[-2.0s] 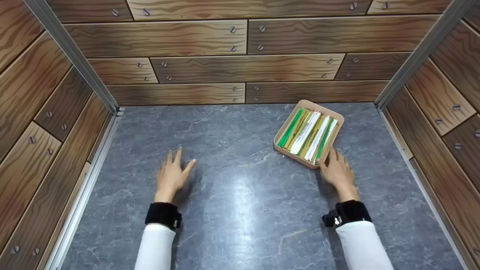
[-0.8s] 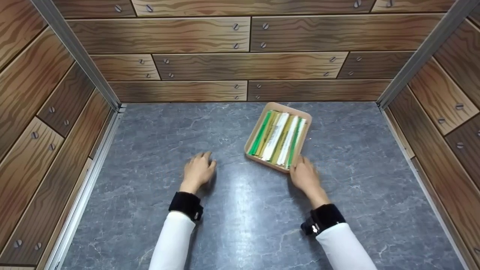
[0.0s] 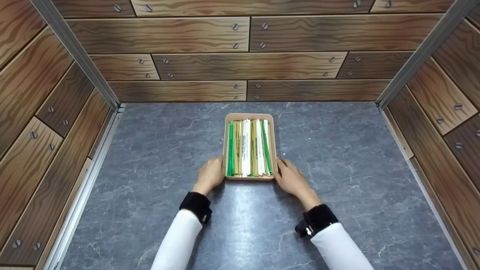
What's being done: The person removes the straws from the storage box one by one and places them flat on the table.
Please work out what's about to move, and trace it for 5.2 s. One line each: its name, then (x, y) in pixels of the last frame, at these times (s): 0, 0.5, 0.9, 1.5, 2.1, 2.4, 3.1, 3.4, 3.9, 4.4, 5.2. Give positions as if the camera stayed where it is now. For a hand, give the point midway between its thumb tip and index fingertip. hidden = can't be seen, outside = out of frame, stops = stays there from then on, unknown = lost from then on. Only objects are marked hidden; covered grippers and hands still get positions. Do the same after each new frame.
tan rectangular storage box: (250, 147) (247, 159) (250, 165) stops
yellow wrapped straw: hidden hidden hidden hidden hidden hidden (263, 165) (266, 165) (297, 156) (336, 165) (347, 164)
left hand: (233, 164) (231, 183) (233, 189) (235, 176) (232, 164) stops
right hand: (281, 166) (281, 181) (283, 187) (274, 184) (268, 176) (268, 176) (271, 173) (272, 171) (307, 165) (342, 177) (349, 170)

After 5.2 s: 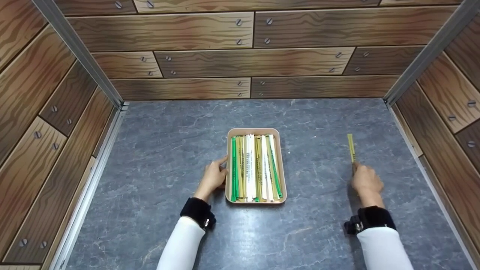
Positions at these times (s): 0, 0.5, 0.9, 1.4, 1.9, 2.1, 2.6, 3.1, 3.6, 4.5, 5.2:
white wrapped straw: hidden hidden hidden hidden hidden hidden (252, 166) (253, 166) (258, 162) (337, 152) (349, 164)
right hand: (356, 169) (334, 163) (280, 173) (266, 178) (259, 176) (262, 176) (259, 176) (259, 176) (267, 172) (344, 166) (356, 176)

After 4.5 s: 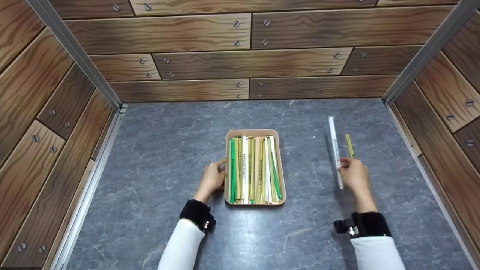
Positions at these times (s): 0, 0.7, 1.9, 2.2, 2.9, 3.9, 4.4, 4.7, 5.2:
white wrapped straw: (336, 152) (348, 164) stops
white wrapped straw: hidden hidden hidden hidden (265, 166) (268, 164) (308, 159) (329, 166) (338, 167)
right hand: (343, 166) (355, 177) (281, 173) (272, 179) (271, 182) (272, 175) (314, 167) (334, 171) (342, 174)

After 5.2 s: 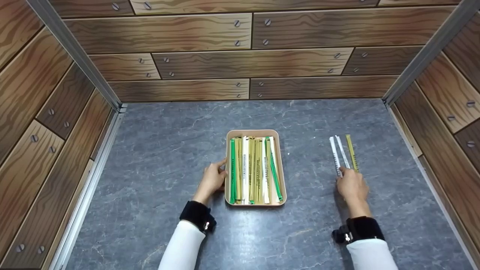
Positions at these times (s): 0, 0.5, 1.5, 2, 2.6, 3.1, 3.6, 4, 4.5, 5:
yellow wrapped straw: hidden hidden hidden (261, 169) (263, 169) (272, 163) (307, 161) (330, 166) (333, 168) (337, 168)
right hand: (343, 174) (343, 175) (266, 180) (264, 178) (267, 174) (281, 170) (314, 168) (336, 172) (340, 177) (344, 177)

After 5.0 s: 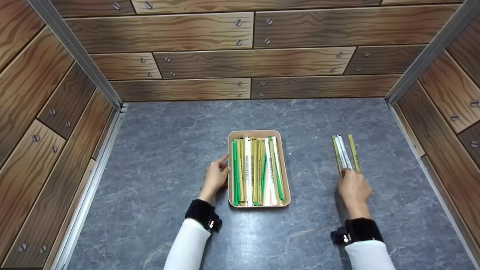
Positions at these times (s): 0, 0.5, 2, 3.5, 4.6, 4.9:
yellow wrapped straw: hidden hidden (260, 170) (331, 162) (353, 166) (354, 167)
right hand: (346, 177) (313, 171) (267, 186) (341, 175) (357, 174) (325, 170)

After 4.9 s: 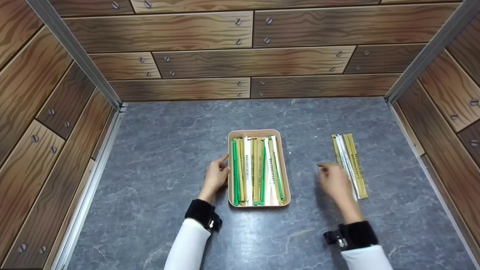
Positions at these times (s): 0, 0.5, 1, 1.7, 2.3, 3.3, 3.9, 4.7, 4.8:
yellow wrapped straw: hidden hidden (256, 170) (255, 170) (256, 169) (290, 161) (333, 163) (336, 167) (336, 166)
right hand: (325, 169) (272, 181) (260, 184) (263, 184) (265, 184) (300, 172) (341, 175) stops

